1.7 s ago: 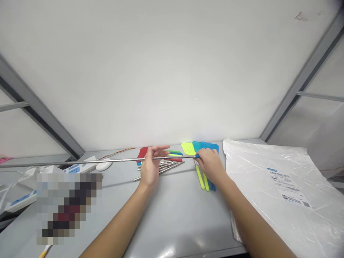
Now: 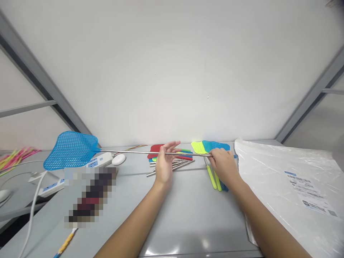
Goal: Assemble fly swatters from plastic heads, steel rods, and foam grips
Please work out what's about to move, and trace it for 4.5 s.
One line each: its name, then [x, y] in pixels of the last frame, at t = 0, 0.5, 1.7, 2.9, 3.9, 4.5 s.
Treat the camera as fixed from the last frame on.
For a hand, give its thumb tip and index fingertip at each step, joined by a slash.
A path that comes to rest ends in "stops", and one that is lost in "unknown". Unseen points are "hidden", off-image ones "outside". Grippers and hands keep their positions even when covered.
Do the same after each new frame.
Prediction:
blue telescopic fly swatter: [140, 153] [162, 152] [177, 151] [183, 155] [184, 158] [172, 157]
left hand: [162, 146]/[175, 143] [143, 147]/[157, 150] [140, 148]/[154, 142] [157, 153]/[167, 151] [170, 153]/[182, 152] [157, 149]/[167, 149]
right hand: [210, 155]/[211, 160] [212, 155]/[213, 159] [217, 153]/[217, 156] [210, 157]/[212, 162] [195, 161]/[196, 160] [192, 169]/[195, 171]

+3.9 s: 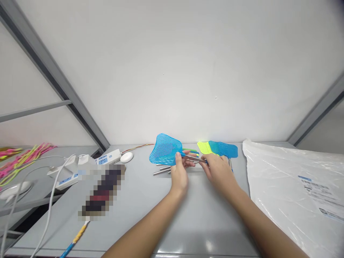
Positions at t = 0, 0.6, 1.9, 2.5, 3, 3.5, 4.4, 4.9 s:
blue telescopic fly swatter: [191, 157] [179, 156] [185, 155] [186, 156] [188, 155] [210, 156] [228, 163] [228, 161]
left hand: [177, 152]/[189, 152] [164, 148]/[174, 148] [183, 150]/[191, 153] [189, 154]/[193, 161] [190, 155]/[197, 159] [197, 164]/[207, 169] [213, 183]/[217, 186] [199, 170]/[201, 171]
right hand: [202, 161]/[203, 160] [199, 169]/[202, 171] [199, 170]/[197, 169] [196, 172]/[193, 171] [195, 169]/[193, 172] [216, 166]/[219, 165] [229, 166]/[228, 161] [220, 162]/[220, 157]

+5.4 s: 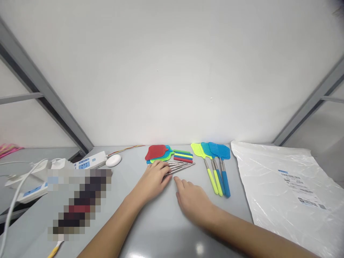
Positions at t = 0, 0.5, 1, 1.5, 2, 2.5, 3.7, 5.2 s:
steel rod: [182, 168] [170, 173] [167, 176] [169, 177] [167, 178] [166, 179] [138, 157] [151, 159]
red foam grip: [183, 161] [183, 161] [183, 161] [183, 161] [181, 161] [181, 162] [181, 172] [181, 177]
left hand: [171, 175]/[172, 176] [170, 179]/[167, 179] [163, 189]/[162, 190] [172, 185]/[170, 184] [172, 185]/[170, 185] [173, 185]/[171, 185] [150, 154]/[154, 163] [158, 157]/[162, 162]
right hand: [180, 192]/[174, 178] [186, 176]/[184, 173] [191, 162]/[192, 163] [192, 158]/[192, 160] [189, 159]/[190, 162] [185, 161]/[188, 163] [185, 180]/[186, 183] [186, 179]/[182, 188]

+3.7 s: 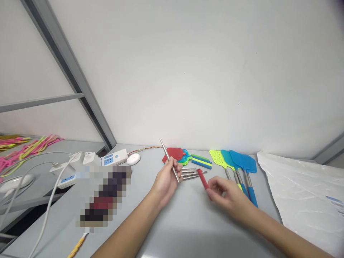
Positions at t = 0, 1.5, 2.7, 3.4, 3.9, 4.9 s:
steel rod: [170, 161] [177, 165] [183, 171] [185, 171] [188, 172] [195, 162]
red foam grip: [203, 180] [202, 185] [204, 192] [201, 188] [202, 189] [207, 184]
left hand: [173, 156]/[176, 166] [181, 161]/[184, 167] [201, 181]/[200, 183] [177, 159]/[182, 164] [183, 162]/[187, 166] [185, 158]/[180, 152]
right hand: [209, 190]/[210, 193] [209, 189]/[204, 198] [207, 192]/[204, 201] [207, 192]/[204, 201] [207, 192]/[205, 202] [210, 188]/[205, 194]

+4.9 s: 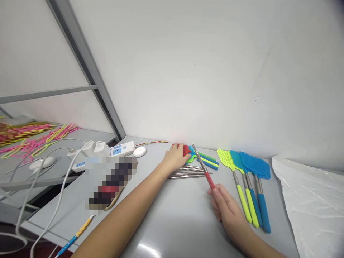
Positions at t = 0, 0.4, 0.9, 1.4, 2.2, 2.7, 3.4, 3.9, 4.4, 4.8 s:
steel rod: [200, 160] [201, 160] [199, 160] [189, 172] [191, 169] [184, 184] [180, 188] [179, 190] [179, 192] [180, 186]
red foam grip: [211, 184] [212, 184] [213, 185] [209, 191] [212, 188] [211, 197] [208, 198] [207, 197] [208, 199] [208, 195]
red swatter head: [182, 150] [181, 148] [161, 159] [158, 207] [160, 200] [151, 189] [147, 182] [146, 185] [144, 186] [152, 182]
left hand: [190, 154]/[185, 148] [184, 150]/[184, 148] [161, 140]/[167, 147] [186, 160]/[177, 179] [183, 160]/[181, 179] [172, 155]/[164, 171] [180, 165]/[174, 174] [181, 166]/[172, 175] [181, 166]/[173, 175] [172, 151]/[168, 158]
right hand: [214, 189]/[208, 194] [214, 189]/[208, 194] [215, 191]/[209, 193] [212, 196]/[206, 199] [213, 192]/[207, 190] [210, 197]/[206, 197] [207, 201]/[201, 200] [209, 201]/[202, 194] [208, 202]/[202, 197] [207, 198]/[203, 194]

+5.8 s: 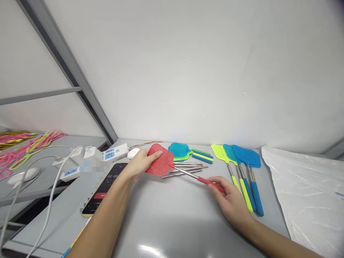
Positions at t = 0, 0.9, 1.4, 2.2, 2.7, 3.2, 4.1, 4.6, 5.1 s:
steel rod: [187, 173] [191, 167] [189, 170] [192, 171] [193, 170] [190, 172] [182, 165] [185, 166] [185, 166]
red foam grip: [211, 184] [210, 185] [205, 188] [207, 188] [206, 186] [204, 188] [199, 182] stops
red swatter head: [160, 161] [164, 139] [165, 143] [168, 146] [168, 142] [166, 147] [159, 144] [162, 145] [162, 143]
left hand: [163, 151]/[165, 152] [165, 147]/[179, 146] [174, 151]/[182, 153] [179, 155]/[187, 157] [186, 160]/[195, 162] [178, 158]/[186, 159] [170, 150]/[177, 151] [176, 154]/[183, 158] [179, 156]/[186, 158]
right hand: [210, 185]/[206, 183] [214, 180]/[209, 197] [206, 189]/[206, 204] [206, 186]/[211, 203] [206, 185]/[209, 203] [204, 187]/[206, 205] [202, 186]/[209, 201] stops

